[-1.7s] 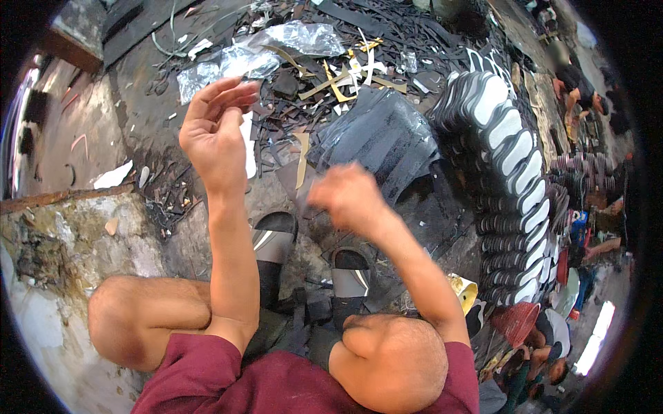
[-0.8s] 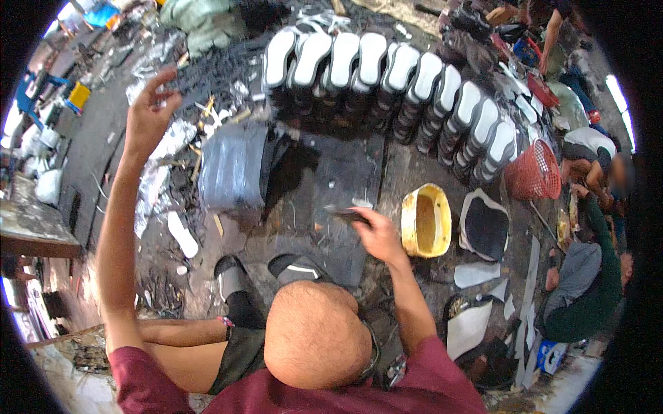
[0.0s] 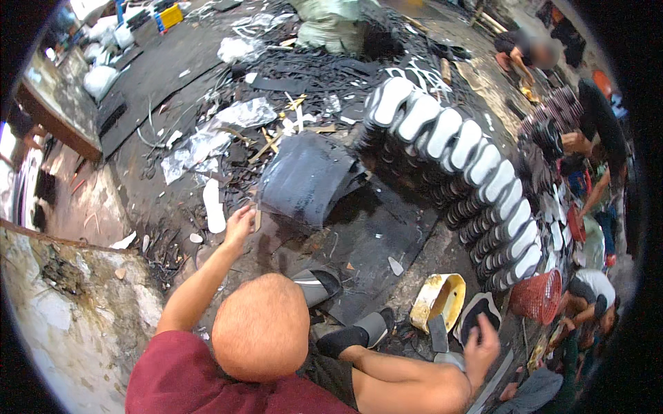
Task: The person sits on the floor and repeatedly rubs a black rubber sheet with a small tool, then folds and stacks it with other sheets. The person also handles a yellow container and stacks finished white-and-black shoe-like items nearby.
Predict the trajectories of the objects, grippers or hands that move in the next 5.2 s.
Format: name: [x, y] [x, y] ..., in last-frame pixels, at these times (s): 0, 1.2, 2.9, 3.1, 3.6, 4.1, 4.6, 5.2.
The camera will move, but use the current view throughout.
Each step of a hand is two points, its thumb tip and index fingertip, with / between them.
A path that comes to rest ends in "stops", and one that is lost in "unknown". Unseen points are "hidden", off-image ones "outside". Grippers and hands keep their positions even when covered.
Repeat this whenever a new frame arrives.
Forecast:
stack of black rubber sheets: [308, 180] [241, 211] [204, 214] [200, 219] [206, 216] [201, 208] [196, 209] [196, 212]
stack of black rubber sheets: hidden hidden [216, 155] [242, 155] [293, 200] [276, 209] stops
left hand: [254, 209]/[253, 207] [188, 212]/[214, 219] [189, 229]/[176, 225] [185, 234]/[171, 232] [186, 211]/[174, 215] [193, 188]/[184, 177] [167, 228]/[168, 226] [192, 244]/[173, 239]
right hand: [473, 332]/[480, 318] [262, 210]/[275, 200] [228, 154]/[234, 131] [279, 156]/[285, 140] [324, 219]/[321, 213] [227, 238]/[234, 194] [216, 258]/[199, 227] [197, 197]/[204, 198]

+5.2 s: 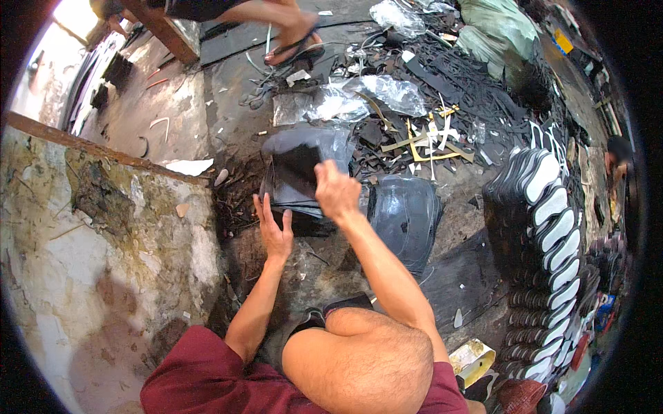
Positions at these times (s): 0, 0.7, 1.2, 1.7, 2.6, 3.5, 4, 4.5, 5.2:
black rubber sheet: hidden [406, 129] [401, 189] [464, 244] [489, 263] [499, 251] [526, 299] [487, 249] [436, 206]
black rubber sheet: hidden hidden hidden [415, 215] [444, 216] [432, 230] hidden hidden hidden
black rubber sheet: hidden hidden hidden hidden hidden hidden [435, 208] [407, 218] [403, 215]
left hand: [282, 211]/[262, 196] [323, 150]/[321, 123] [396, 206]/[374, 156] [399, 198]/[397, 169] [427, 203]/[427, 155] [487, 277]/[496, 244] [426, 197]/[433, 182] [396, 217]/[400, 209] [433, 250]/[434, 225]
right hand: [318, 168]/[324, 171] [469, 184]/[451, 163] [449, 241]/[471, 235] [485, 248]/[486, 242] [526, 263]/[527, 256] [506, 272]/[508, 266] [547, 329]/[549, 326] [523, 259]/[527, 254] [449, 226]/[452, 221]

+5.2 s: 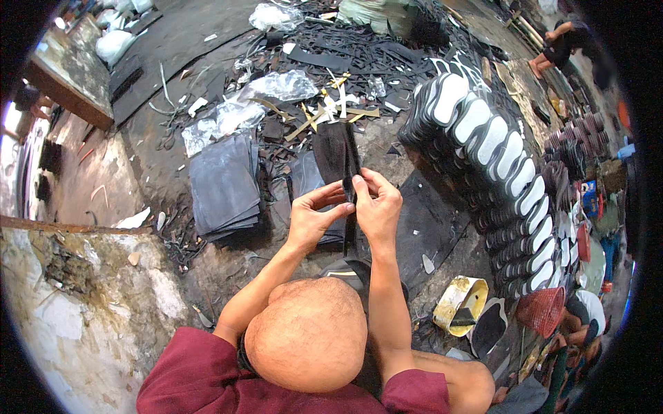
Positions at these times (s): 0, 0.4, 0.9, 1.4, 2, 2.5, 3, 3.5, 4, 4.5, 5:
small black scraper: [462, 316] [462, 316] [462, 316] [462, 316] [462, 316] [462, 316] [462, 316] [462, 316] [462, 316] [482, 344] [428, 368]
black rubber sheet: hidden [345, 197] [216, 194] [148, 216] [484, 131] [404, 238] [404, 238] [404, 238] [404, 238] [404, 238] [401, 246]
black rubber sheet: [340, 166] [361, 144] [368, 161] [235, 197] stops
left hand: [351, 206]/[344, 183] [317, 185]/[317, 180] [161, 192]/[176, 176] [107, 227]/[117, 205] [346, 215]/[346, 181] [338, 198]/[337, 176] [410, 170]/[409, 140] [436, 115]/[420, 74] [411, 233]/[429, 213] [403, 241]/[417, 223] [406, 227]/[414, 220]
right hand: [357, 177]/[360, 172] [392, 176]/[394, 170] [397, 142]/[402, 136] [200, 191]/[207, 195] [512, 133]/[510, 123] [409, 287]/[417, 287] [443, 261]/[454, 254] [488, 259]/[497, 254] [478, 324]/[486, 319] [477, 355]/[482, 353] [436, 375]/[438, 375]

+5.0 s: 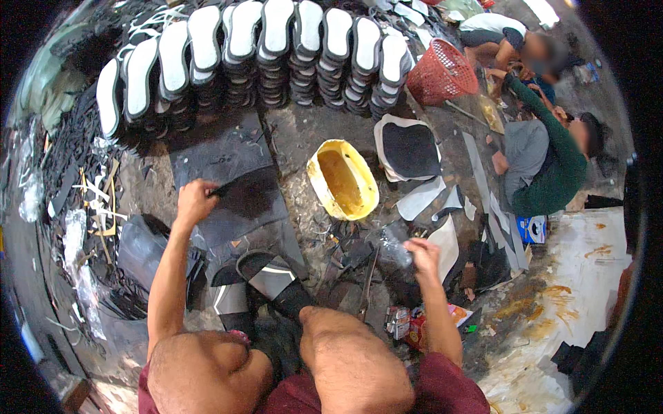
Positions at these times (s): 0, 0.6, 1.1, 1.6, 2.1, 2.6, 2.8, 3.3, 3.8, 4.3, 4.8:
small black scraper: [394, 245] [444, 182] [255, 161] [240, 183] [398, 155] [410, 196] [397, 202] [366, 217] [368, 214] [432, 239] [469, 240]
yellow glue container: [343, 180] [343, 180] [343, 180] [343, 180] [343, 180] [343, 180] [343, 180] [343, 180] [339, 181] [428, 198] [478, 229]
black rubber sheet: [243, 205] [247, 199] [260, 205] [264, 203] [264, 210] [269, 218] [260, 226] [230, 205] stops
left hand: [215, 201]/[215, 186] [228, 209]/[220, 198] [238, 216]/[225, 198] [241, 215]/[228, 198] [223, 219]/[221, 190] [219, 235]/[225, 200] [220, 239]/[223, 204] [87, 186]/[81, 174] [176, 220]/[170, 203] [173, 230]/[167, 210] [138, 275]/[139, 261]
right hand: [405, 244]/[410, 239] [438, 197]/[456, 182] [258, 167]/[258, 152] [249, 182]/[242, 169] [398, 171]/[407, 157] [393, 206]/[412, 194] [318, 200]/[343, 154] [287, 216]/[291, 205] [323, 221]/[351, 203] [389, 222]/[411, 222] [453, 230]/[459, 245]

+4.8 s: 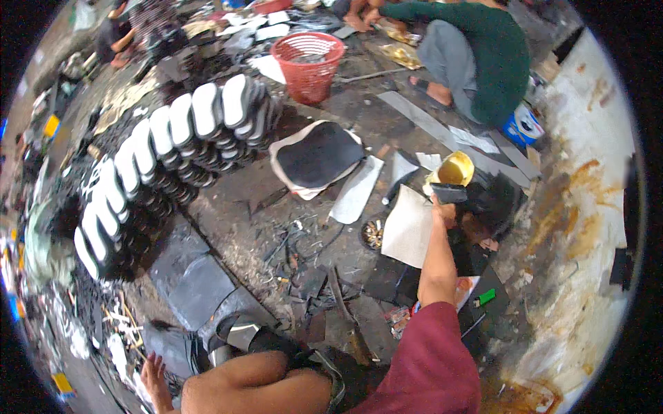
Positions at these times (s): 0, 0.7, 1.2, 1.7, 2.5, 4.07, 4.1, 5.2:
small black scraper: [449, 193] hidden hidden hidden hidden [277, 256] [277, 256] hidden
black rubber sheet: [201, 290] [201, 290] [196, 288] [156, 301] stops
left hand: [146, 360]/[148, 352] [158, 293]/[152, 284] [172, 291]/[170, 289] [142, 315]/[143, 310] [138, 328]/[140, 324] [140, 278]/[149, 268] [140, 277]/[153, 273] [90, 306]/[87, 305]
right hand: [428, 193]/[447, 203] [204, 238]/[200, 231] [182, 266]/[178, 258] [97, 267]/[95, 271] [124, 327]/[119, 315] [146, 288]/[139, 259] [142, 302]/[136, 265] [104, 272]/[94, 273]

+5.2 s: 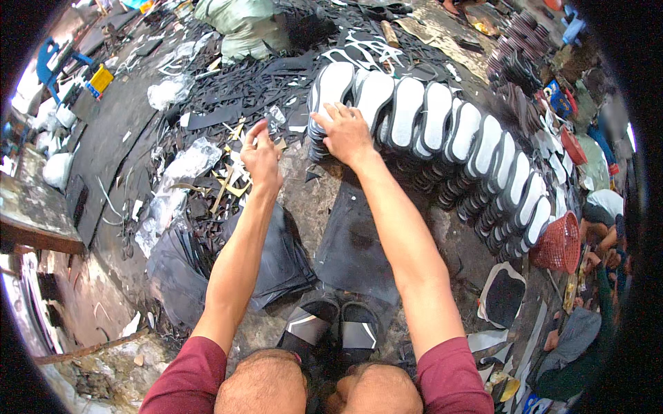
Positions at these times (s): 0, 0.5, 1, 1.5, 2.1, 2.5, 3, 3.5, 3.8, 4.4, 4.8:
black rubber sheet: [354, 254] [354, 254] [354, 254] [376, 265] [357, 271] [373, 265] [387, 269] stops
dark grey shoe sole: hidden [424, 42] [465, 278] [464, 291] [408, 268] [437, 256] [435, 256] [357, 272] stops
left hand: [267, 127]/[263, 119] [306, 130]/[309, 127] [309, 238]/[277, 201] [338, 274]/[342, 265] [344, 237]/[344, 231] [365, 288]/[368, 277] [362, 253]/[364, 252] [319, 264]/[313, 258] stops
right hand: [327, 134]/[315, 117] [425, 40]/[427, 26] [491, 307]/[495, 294] [490, 325]/[492, 314] [449, 287]/[453, 277] [470, 289]/[473, 282] [460, 294]/[464, 287] [390, 287]/[397, 274] stops

